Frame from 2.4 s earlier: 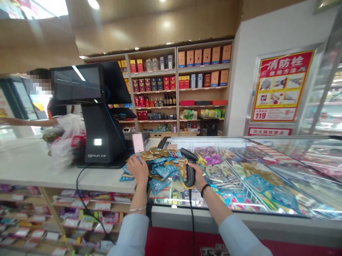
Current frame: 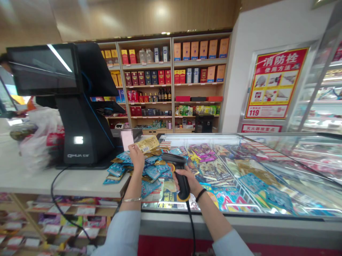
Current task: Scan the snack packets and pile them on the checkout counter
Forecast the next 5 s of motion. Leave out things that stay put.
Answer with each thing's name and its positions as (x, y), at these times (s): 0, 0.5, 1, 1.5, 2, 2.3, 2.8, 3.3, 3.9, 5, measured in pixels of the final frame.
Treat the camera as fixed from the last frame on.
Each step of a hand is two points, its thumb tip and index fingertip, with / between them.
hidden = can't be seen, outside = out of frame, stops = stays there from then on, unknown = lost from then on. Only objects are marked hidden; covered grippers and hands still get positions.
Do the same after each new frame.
black and yellow barcode scanner: (180, 174) (180, 177) (180, 175) (203, 163) (303, 178) (327, 191) (314, 189) (309, 189) (314, 188) (305, 188)
gold snack packet: (148, 144) (147, 146) (149, 146) (188, 152) (239, 160) (264, 175) (266, 180) (272, 182) (269, 182) (269, 181)
right hand: (176, 171)/(177, 172) (176, 172)/(176, 173) (176, 172)/(176, 172) (201, 156)/(198, 160) (303, 171)/(293, 172) (328, 184)/(316, 183) (312, 176)/(298, 173) (305, 176)/(295, 177) (314, 181)/(304, 181) (301, 176)/(291, 176)

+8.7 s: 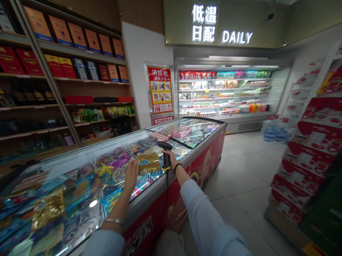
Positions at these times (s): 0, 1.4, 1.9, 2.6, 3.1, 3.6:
black and yellow barcode scanner: hidden (152, 153) (54, 202) (7, 242) (2, 250) outside
left hand: (135, 162)/(138, 162) (103, 157)/(110, 154) outside outside outside outside

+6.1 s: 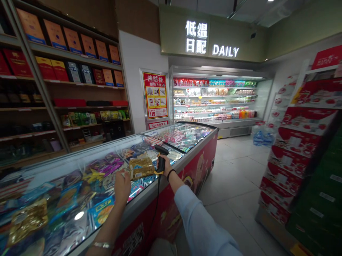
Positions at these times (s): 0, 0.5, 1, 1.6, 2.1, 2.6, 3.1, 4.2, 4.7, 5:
black and yellow barcode scanner: (161, 159) (132, 164) (33, 217) outside outside outside outside outside (115, 178) (157, 160)
blue snack packet: hidden hidden hidden outside outside outside outside outside (68, 199) (135, 169)
left hand: (126, 173)/(125, 172) (60, 172)/(67, 168) outside outside outside outside unknown
right hand: (158, 155)/(156, 153) (128, 160)/(127, 165) (23, 214)/(26, 221) outside outside outside outside outside (112, 174)/(110, 179) (156, 157)/(154, 158)

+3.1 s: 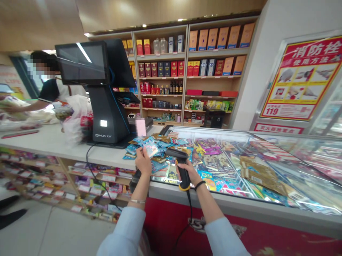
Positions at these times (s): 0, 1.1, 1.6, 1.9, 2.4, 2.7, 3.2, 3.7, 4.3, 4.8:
black and yellow barcode scanner: (182, 169) (186, 166) (244, 164) (313, 182) (310, 184) (312, 186) (215, 157) (182, 155) stops
blue snack packet: (150, 148) (154, 145) (204, 155) (256, 168) (256, 170) stops
left hand: (144, 149)/(143, 149) (147, 147)/(146, 148) (198, 150)/(197, 153) (246, 161)/(243, 160) (245, 168)/(247, 170) (238, 159)/(241, 162) (180, 134)/(183, 137) (142, 143)/(146, 146) (152, 145)/(151, 150) (151, 147)/(151, 147)
right hand: (178, 165)/(178, 165) (184, 160)/(182, 161) (243, 159)/(237, 161) (315, 178)/(303, 175) (311, 179)/(303, 178) (309, 181)/(303, 180) (214, 152)/(212, 157) (180, 150)/(179, 154) (179, 152)/(177, 155) (177, 152)/(177, 157)

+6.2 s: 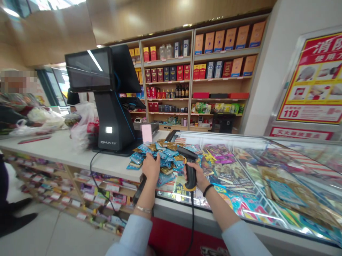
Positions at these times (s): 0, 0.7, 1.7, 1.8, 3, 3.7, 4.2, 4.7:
black and yellow barcode scanner: (190, 169) (191, 168) (191, 170) (191, 170) (242, 166) outside outside outside
blue snack packet: (159, 156) (160, 152) (158, 145) (158, 145) (188, 142) (285, 171) (281, 184) (283, 183)
left hand: (157, 154)/(151, 156) (161, 155)/(156, 148) (156, 152)/(155, 150) (156, 152)/(155, 150) (187, 149)/(181, 147) (279, 175)/(273, 169) (271, 176)/(267, 175) (272, 173)/(268, 176)
right hand: (187, 163)/(186, 167) (188, 161)/(186, 167) (188, 163)/(185, 164) (188, 164)/(185, 164) (241, 159)/(236, 163) outside outside outside

